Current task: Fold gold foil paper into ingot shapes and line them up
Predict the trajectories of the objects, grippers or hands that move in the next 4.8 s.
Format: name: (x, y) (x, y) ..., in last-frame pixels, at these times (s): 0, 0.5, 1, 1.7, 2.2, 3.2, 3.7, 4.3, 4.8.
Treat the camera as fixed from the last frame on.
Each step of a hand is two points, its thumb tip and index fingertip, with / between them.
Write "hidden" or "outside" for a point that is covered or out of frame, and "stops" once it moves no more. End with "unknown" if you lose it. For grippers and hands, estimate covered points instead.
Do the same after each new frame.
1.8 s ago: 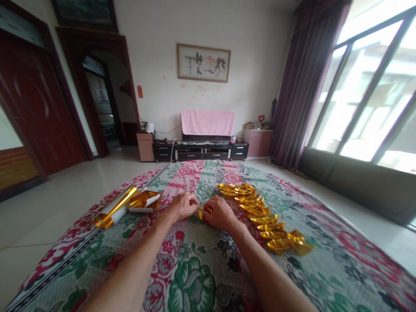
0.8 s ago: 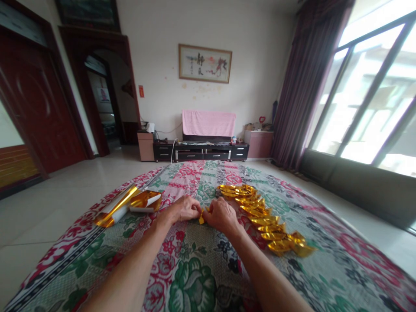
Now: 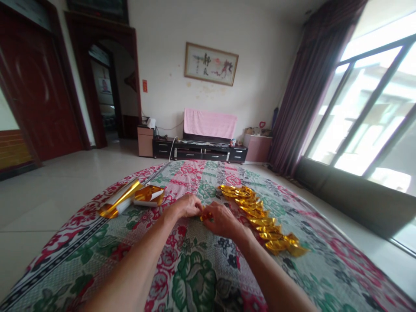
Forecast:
right hand: (207, 219)/(203, 218) (204, 217)/(200, 219) (209, 218)/(204, 219) (211, 217)/(207, 218) (210, 214)/(208, 216) (210, 208)/(209, 212) stops

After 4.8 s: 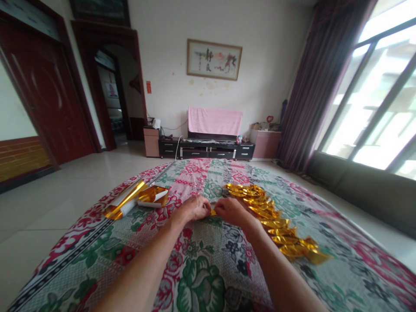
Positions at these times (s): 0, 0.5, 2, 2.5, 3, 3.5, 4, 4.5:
left hand: (209, 213)/(210, 213) (209, 213)/(211, 213) (210, 213)/(211, 213) (210, 213)/(211, 213) (209, 213)/(210, 212) (209, 213)/(210, 212) (210, 214)/(211, 212) (205, 206)/(208, 206)
right hand: (219, 209)/(216, 213) (218, 210)/(218, 215) (218, 209)/(219, 213) (218, 211)/(216, 213) (219, 212)/(217, 214) (219, 211)/(217, 213) (223, 210)/(219, 208) (221, 209)/(218, 204)

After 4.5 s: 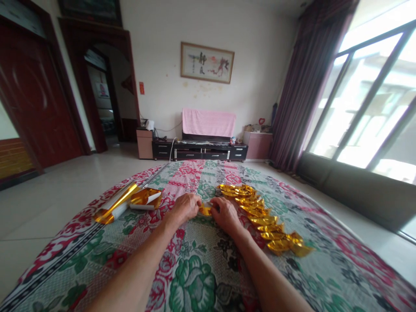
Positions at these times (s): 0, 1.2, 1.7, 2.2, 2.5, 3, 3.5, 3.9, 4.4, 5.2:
left hand: (198, 206)/(201, 206) (204, 212)/(207, 215) (202, 209)/(207, 213) (204, 210)/(208, 213) stops
right hand: (214, 209)/(211, 204) (214, 210)/(208, 210) (212, 211)/(208, 212) (213, 214)/(209, 215) (211, 214)/(208, 214) (211, 214)/(207, 214) (211, 213)/(206, 213) (212, 212)/(208, 213) stops

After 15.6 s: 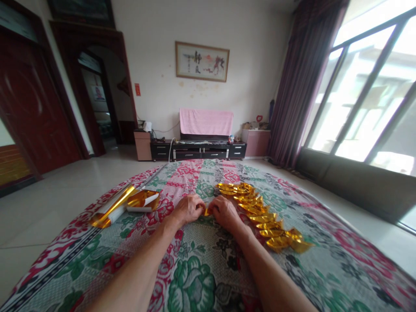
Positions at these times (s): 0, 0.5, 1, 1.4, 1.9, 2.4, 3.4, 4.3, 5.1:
left hand: (202, 208)/(205, 210) (201, 211)/(206, 212) (201, 211)/(205, 212) (200, 208)/(206, 210) (201, 205)/(208, 205) (203, 202)/(208, 201) (203, 205)/(207, 207) (204, 203)/(208, 202) (205, 202)/(209, 204)
right hand: (215, 207)/(210, 211) (215, 214)/(209, 213) (213, 211)/(208, 212) (214, 210)/(208, 211) (213, 207)/(210, 209) (215, 203)/(210, 201) (214, 209)/(210, 208) (213, 202)/(207, 202) (212, 202)/(206, 205)

